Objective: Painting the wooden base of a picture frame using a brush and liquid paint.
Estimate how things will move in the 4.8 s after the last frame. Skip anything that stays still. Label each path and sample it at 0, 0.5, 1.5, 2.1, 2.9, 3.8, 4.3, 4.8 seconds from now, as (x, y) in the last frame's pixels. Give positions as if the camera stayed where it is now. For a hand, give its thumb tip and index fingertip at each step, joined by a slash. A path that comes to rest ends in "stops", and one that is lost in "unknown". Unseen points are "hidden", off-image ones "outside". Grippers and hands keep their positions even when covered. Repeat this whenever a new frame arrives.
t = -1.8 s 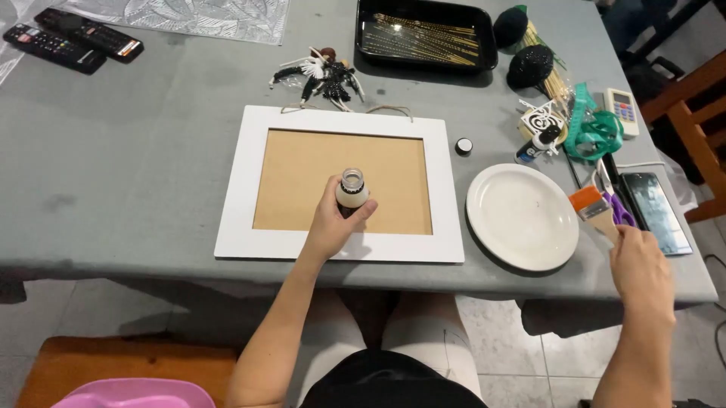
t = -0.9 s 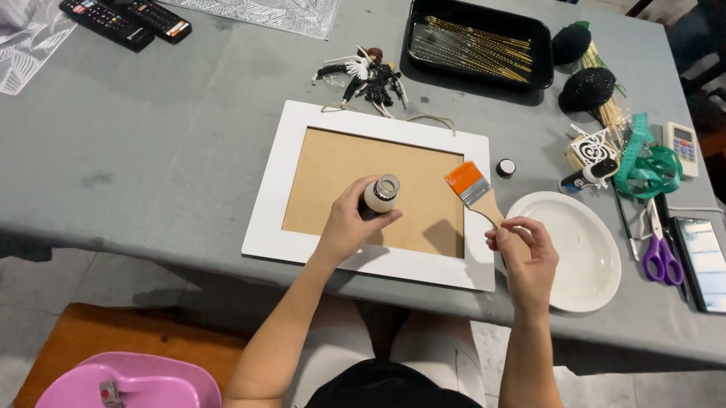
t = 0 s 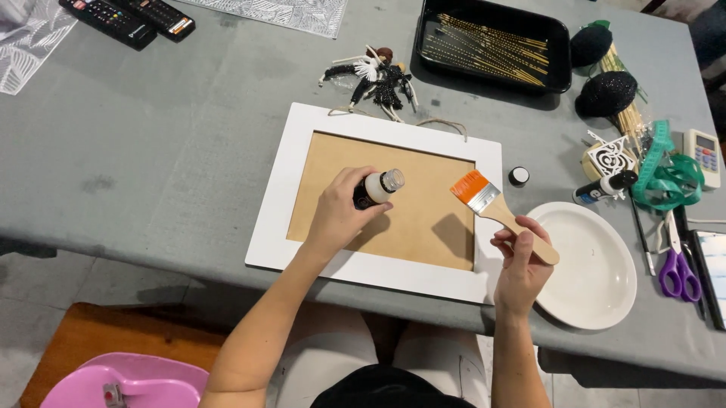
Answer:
small paint bottle with black label: (377, 189) (383, 188) (385, 188) (387, 185) (390, 185) (398, 181) (317, 143) (295, 145)
flat wooden brush with orange bristles: (498, 211) (481, 205) (483, 198) (485, 198) (484, 196) (473, 189) (451, 195) (435, 200)
left hand: (388, 207)/(377, 173) (392, 207)/(385, 170) (384, 205)/(386, 171) (386, 202)/(386, 169) (387, 204)/(385, 171) (407, 205)/(404, 164) (333, 169)/(317, 125) (318, 162)/(294, 126)
right hand: (529, 231)/(520, 218) (523, 212)/(500, 199) (523, 200)/(497, 192) (524, 201)/(501, 193) (523, 200)/(501, 192) (508, 192)/(489, 181) (463, 196)/(460, 191) (436, 198)/(439, 197)

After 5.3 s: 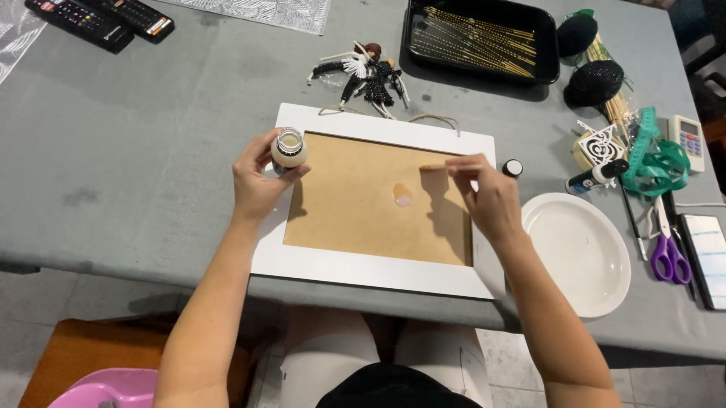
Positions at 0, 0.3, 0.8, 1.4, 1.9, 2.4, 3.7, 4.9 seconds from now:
flat wooden brush with orange bristles: (451, 167) (466, 183) (458, 191) (427, 204) (473, 174) (464, 179) (472, 192) (447, 175)
right hand: (448, 168)/(454, 169) (471, 184)/(472, 184) (458, 198)/(457, 194) (430, 210)/(425, 207) (480, 174)/(474, 174) (465, 188)/(461, 177) (478, 194)/(469, 191) (448, 184)/(442, 170)

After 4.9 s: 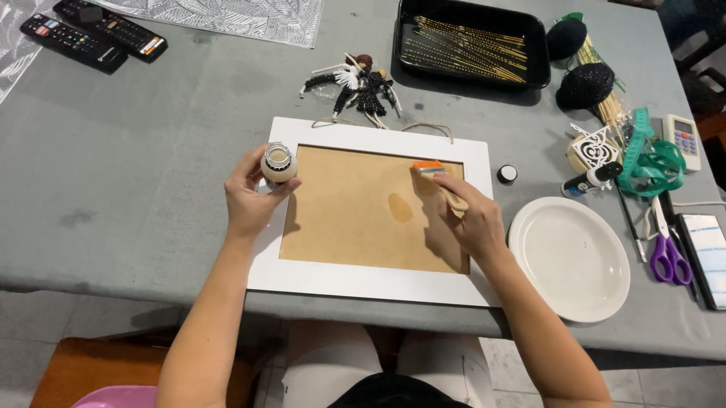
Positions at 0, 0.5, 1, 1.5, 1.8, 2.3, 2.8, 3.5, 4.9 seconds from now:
flat wooden brush with orange bristles: (439, 184) (442, 185) (424, 198) (478, 192) (462, 184) (460, 188) (481, 197) (434, 177) (415, 194)
right hand: (440, 193)/(434, 179) (445, 192)/(439, 182) (423, 205)/(418, 196) (486, 188)/(470, 193) (463, 187)/(456, 178) (458, 199)/(454, 182) (483, 196)/(472, 192) (432, 176)/(426, 173) (411, 203)/(405, 191)

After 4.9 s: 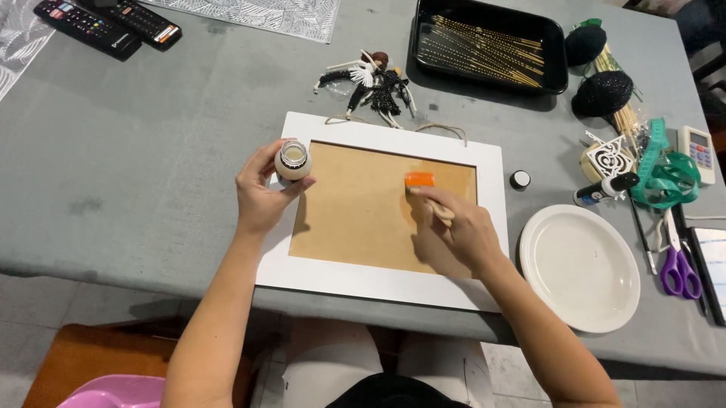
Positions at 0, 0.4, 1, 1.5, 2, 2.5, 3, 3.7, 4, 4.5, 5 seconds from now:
small paint bottle with black label: (293, 163) (312, 168) (386, 184) (418, 199) (420, 202) (429, 197) (421, 188) (355, 162) (356, 166) stops
flat wooden brush with orange bristles: (429, 197) (456, 191) (503, 214) (518, 205) (515, 210) (508, 201) (508, 209) (486, 212) (481, 210) (487, 197) (472, 198)
left hand: (317, 181)/(290, 142) (333, 189)/(313, 148) (400, 205)/(393, 166) (417, 216)/(423, 182) (416, 220)/(420, 186) (435, 223)/(432, 184) (426, 212)/(425, 170) (371, 185)/(361, 143) (372, 189)/(362, 146) stops
right hand: (425, 206)/(419, 193) (454, 196)/(445, 186) (534, 206)/(511, 205) (561, 199)/(537, 198) (555, 202)/(534, 202) (549, 197)/(529, 197) (543, 199)/(529, 201) (503, 209)/(497, 207) (494, 208)/(490, 206) (488, 203)/(485, 194) (467, 210)/(469, 190)

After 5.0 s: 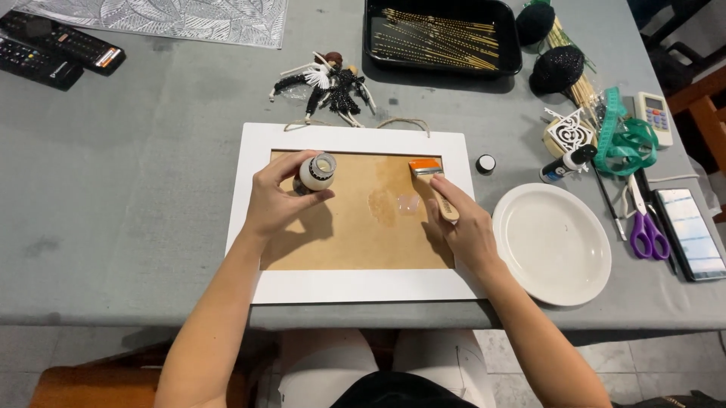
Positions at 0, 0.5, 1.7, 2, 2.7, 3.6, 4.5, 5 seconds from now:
flat wooden brush with orange bristles: (436, 188) (433, 183) (462, 195) (435, 198) (441, 201) (405, 185) (409, 161) (412, 162)
right hand: (432, 201)/(432, 181) (427, 194)/(431, 177) (462, 191)/(455, 189) (431, 202)/(429, 193) (437, 207)/(435, 196) (393, 195)/(396, 182) (378, 190)/(399, 163) (379, 185)/(397, 162)

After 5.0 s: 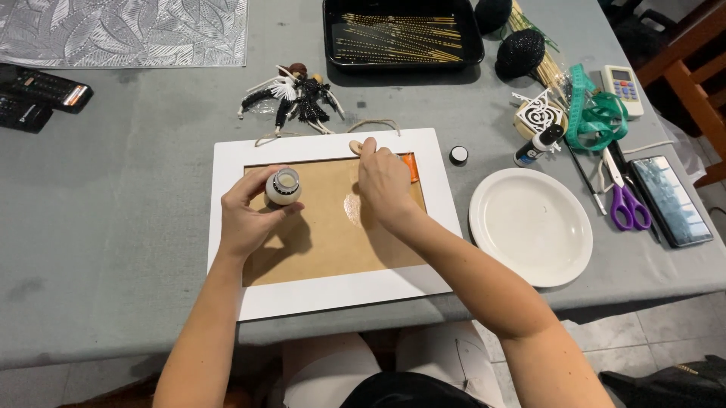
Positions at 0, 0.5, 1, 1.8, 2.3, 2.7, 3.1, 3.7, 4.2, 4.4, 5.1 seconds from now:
small paint bottle with black label: (282, 189) (282, 189) (283, 188) (279, 183) (280, 184) (276, 180) (283, 178) (311, 187) stops
flat wooden brush with orange bristles: (387, 160) (388, 157) (395, 180) (416, 167) (426, 228) (421, 186) (421, 250) (404, 249) (406, 215) (405, 219) (428, 181)
left hand: (307, 207)/(285, 166) (304, 208)/(283, 167) (305, 207)/(285, 168) (305, 200)/(281, 161) (305, 202)/(282, 163) (302, 196)/(277, 160) (308, 197)/(283, 157) (336, 203)/(309, 167) stops
right hand: (358, 186)/(372, 161) (362, 180)/(373, 158) (383, 197)/(389, 191) (417, 171)/(409, 166) (428, 234)/(419, 229) (422, 188)/(417, 182) (425, 253)/(418, 249) (411, 249)/(403, 249) (402, 208)/(403, 193) (396, 216)/(395, 200) (429, 170)/(435, 159)

